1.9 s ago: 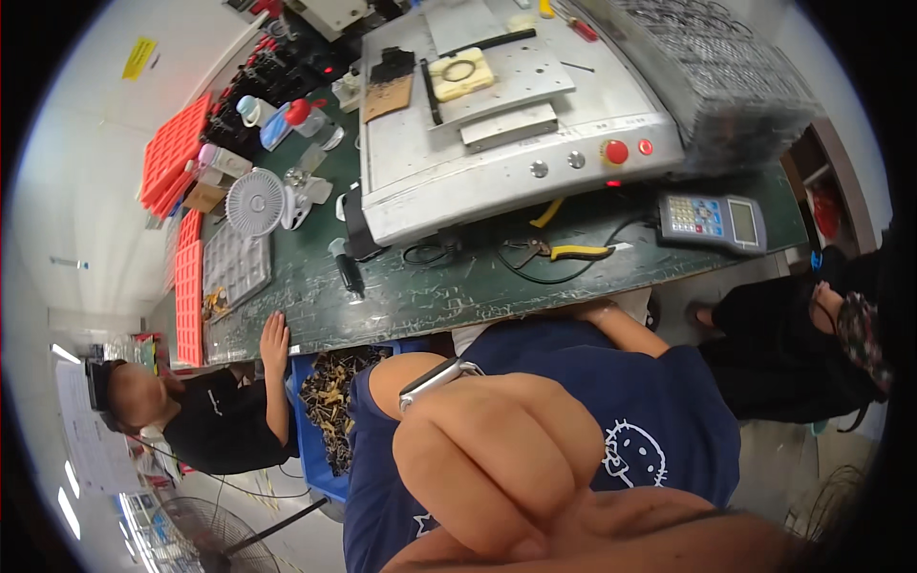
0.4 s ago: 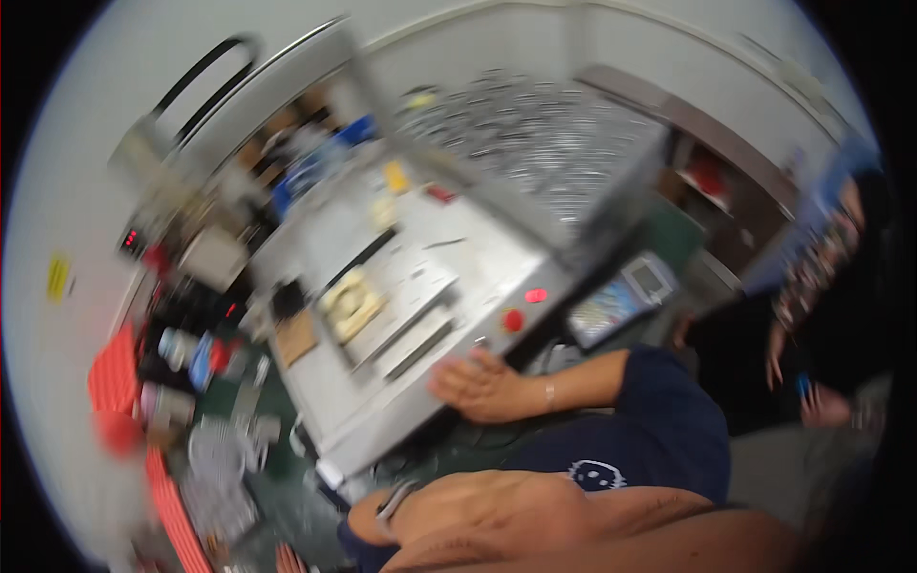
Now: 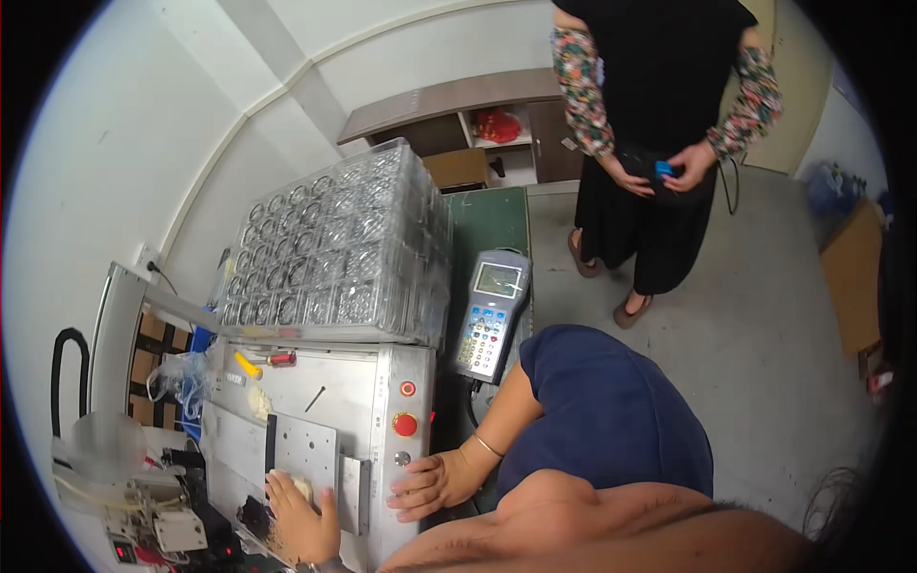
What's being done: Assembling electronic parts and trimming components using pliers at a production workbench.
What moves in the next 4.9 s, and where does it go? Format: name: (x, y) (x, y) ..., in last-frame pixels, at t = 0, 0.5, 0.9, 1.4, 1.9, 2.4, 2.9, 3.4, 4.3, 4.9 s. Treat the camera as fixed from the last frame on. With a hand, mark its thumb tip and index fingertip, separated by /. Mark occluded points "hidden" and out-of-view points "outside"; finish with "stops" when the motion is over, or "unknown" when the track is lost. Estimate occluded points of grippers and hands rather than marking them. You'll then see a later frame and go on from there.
right hand: (426, 500)/(399, 514) (431, 512)/(397, 511) (431, 498)/(400, 515) (433, 499)/(402, 515) (435, 500)/(403, 514) (440, 490)/(411, 505) (440, 481)/(407, 499) (431, 481)/(404, 495) (434, 486)/(400, 493) (439, 486)/(406, 496)

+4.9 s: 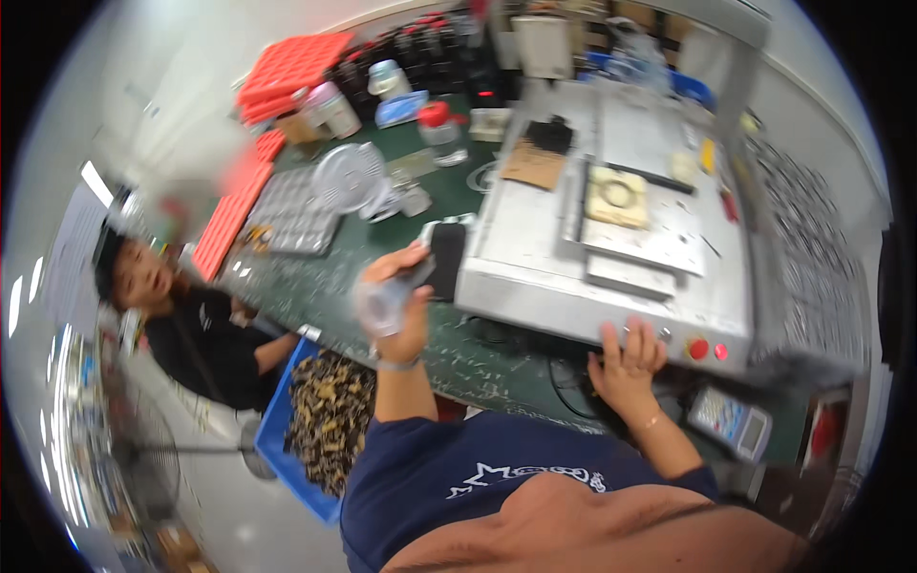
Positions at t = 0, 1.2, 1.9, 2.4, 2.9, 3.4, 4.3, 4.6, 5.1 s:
syringe barrel of black glue: (394, 292) (486, 318) (460, 223) (393, 208) (545, 169) (587, 141) (563, 143) (554, 137) (552, 140)
yellow-handled pliers: hidden (592, 383) (685, 129) (619, 71) (681, 89) (664, 86) (640, 118) (634, 114) (647, 99)
black syringe adapter on yellow air hose: hidden hidden hidden hidden (632, 70) (595, 69) (568, 86) (560, 99) (591, 65)
left hand: (425, 286)/(394, 261) (493, 308)/(480, 298) (475, 219)/(466, 207) (418, 202)/(408, 199) (574, 186)/(558, 160) (603, 134)/(593, 133) (555, 111)/(588, 128) (586, 155)/(571, 147) (560, 157)/(543, 153)
right hand: (596, 354)/(606, 326) (612, 411)/(614, 357) (703, 179)/(712, 139) (638, 96)/(650, 88) (701, 121)/(713, 115) (697, 118)/(678, 103) (662, 158)/(642, 125) (664, 160)/(638, 120) (659, 143)/(642, 113)

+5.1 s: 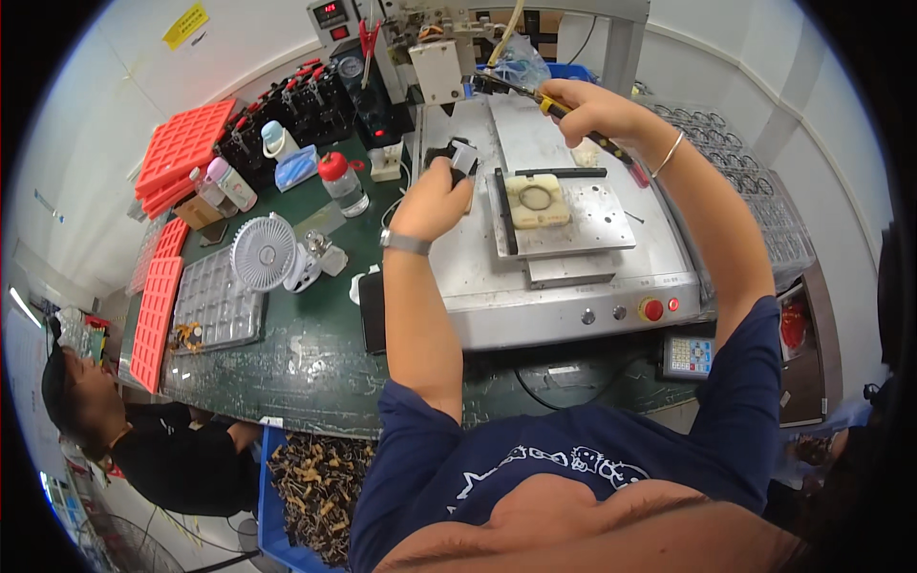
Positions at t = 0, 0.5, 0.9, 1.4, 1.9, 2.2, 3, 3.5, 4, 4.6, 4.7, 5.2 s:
syringe barrel of black glue: (460, 166) (467, 210) (472, 245) stops
yellow-handled pliers: (546, 103) (542, 125) (564, 156) (627, 285) (670, 290) (683, 298) (683, 335) (599, 384) (573, 388) stops
black smartphone: (372, 312) (372, 312) (372, 312) (383, 312) (340, 313) (330, 308) (353, 315) (364, 303) (320, 328) (385, 325) stops
black syringe adapter on yellow air hose: (487, 83) (483, 107) (454, 102) stops
left hand: (470, 181)/(451, 181) (474, 231)/(464, 220) (385, 287)/(371, 277) (394, 324)/(361, 322) (337, 313)/(349, 315) (334, 319)/(335, 313) (393, 308)/(383, 283) (392, 311)/(349, 291) (325, 300)/(327, 302) (373, 303)/(360, 294) (370, 295)/(363, 292) (353, 285)/(356, 304)
right hand: (566, 142)/(541, 117) (547, 155)/(545, 129) (576, 194)/(569, 162) (625, 336)/(610, 272) (660, 343)/(648, 282) (672, 350)/(660, 287) (672, 379)/(671, 318) (605, 412)/(602, 370) (579, 415)/(577, 366) stops

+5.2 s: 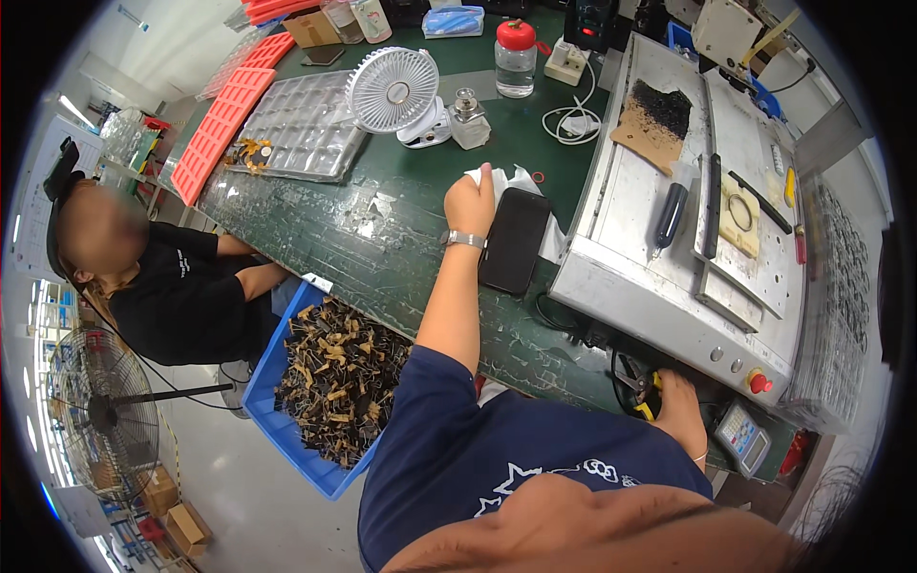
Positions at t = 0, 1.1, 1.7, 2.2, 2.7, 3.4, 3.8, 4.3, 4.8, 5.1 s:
crumpled white tissue: (513, 182) (474, 197) stops
black syringe adapter on yellow air hose: (739, 74) (739, 74) (729, 81) (773, 101) (792, 116) (803, 130) (798, 134) stops
small reddish O-ring: (539, 178) hidden (678, 82) (737, 102) (777, 116) (775, 120) (770, 123) (767, 134) stops
left hand: (487, 168)/(477, 189) (535, 140)/(528, 141) (665, 78)/(668, 83) (722, 94)/(721, 97) (767, 113)/(761, 111) (764, 119)/(756, 112) (756, 128)/(761, 106) (749, 130)/(754, 103) (751, 137)/(756, 107) (761, 135)/(760, 105)
right hand: (633, 422)/(658, 375) (650, 427)/(666, 395) (722, 65)/(735, 79) (761, 69)/(756, 85) (784, 83)/(775, 86) (797, 145)/(795, 110) (799, 155)/(794, 115) (793, 165)/(798, 126) stops

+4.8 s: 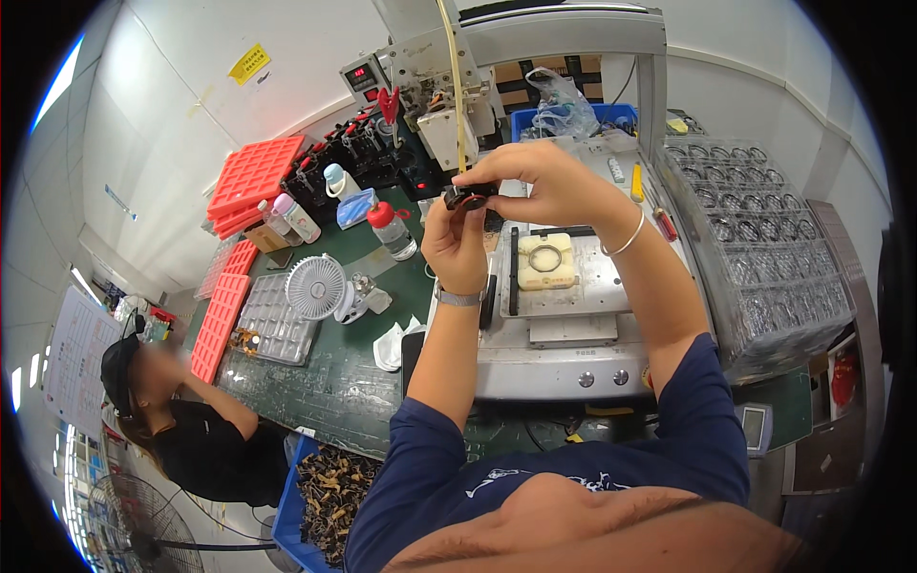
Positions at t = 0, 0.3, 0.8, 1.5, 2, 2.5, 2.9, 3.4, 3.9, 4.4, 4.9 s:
black syringe adapter on yellow air hose: (471, 192) (468, 190) (471, 193) (470, 196) (466, 198) (471, 199) (495, 171) (489, 176) stops
left hand: (473, 211)/(460, 190) (474, 204)/(463, 184) (459, 201)/(464, 195) (457, 201)/(473, 194) (468, 203)/(477, 203) (484, 205)/(480, 210) (438, 489)/(433, 453) outside outside (467, 559)/(654, 517) (569, 379)/(610, 350)
right hand: (492, 205)/(460, 184) (493, 201)/(463, 181) (491, 199)/(472, 188) (493, 201)/(475, 192) (486, 209)/(470, 198) (493, 201)/(477, 189) (507, 180)/(486, 171) (505, 180)/(487, 174) (508, 183)/(490, 177) (501, 179)/(483, 175) (507, 181)/(493, 178)

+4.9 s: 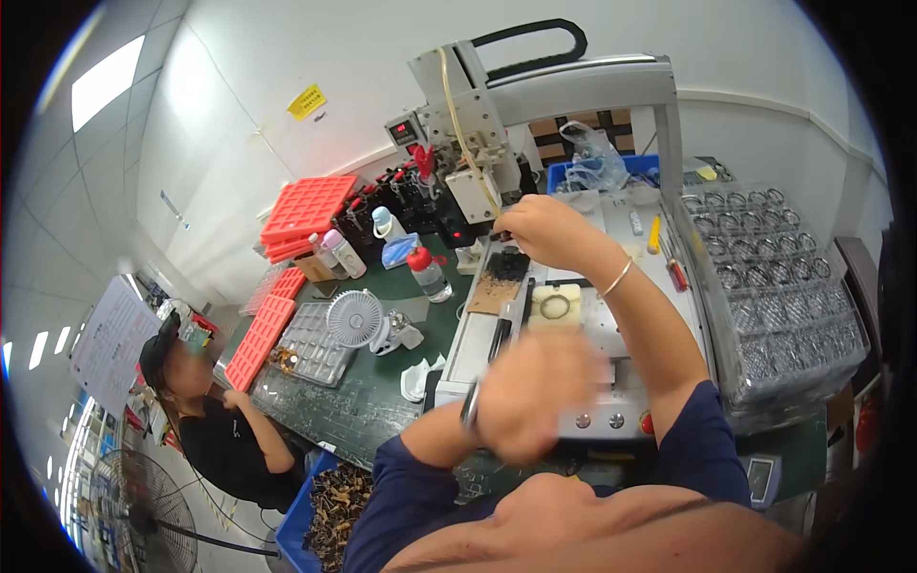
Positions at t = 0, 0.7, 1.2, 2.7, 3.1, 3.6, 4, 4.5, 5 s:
black syringe adapter on yellow air hose: (503, 232) (478, 245) (476, 248) (482, 248) (483, 248) (483, 245) (488, 241) (519, 239) (528, 211)
left hand: (528, 408)/(565, 384) (473, 258)/(464, 240) (480, 264)/(471, 253) (484, 259)/(475, 252) (482, 259)/(475, 252) (484, 258)/(468, 249) (484, 256)/(468, 237) (513, 278)/(503, 243) (517, 318)/(503, 310)
right hand: (511, 235)/(498, 232) (493, 246)/(478, 238) (494, 249)/(480, 239) (499, 252)/(483, 242) (501, 253)/(485, 242) (503, 247)/(487, 236) (503, 247)/(492, 234) (508, 221)/(522, 222) (521, 215)/(529, 207)

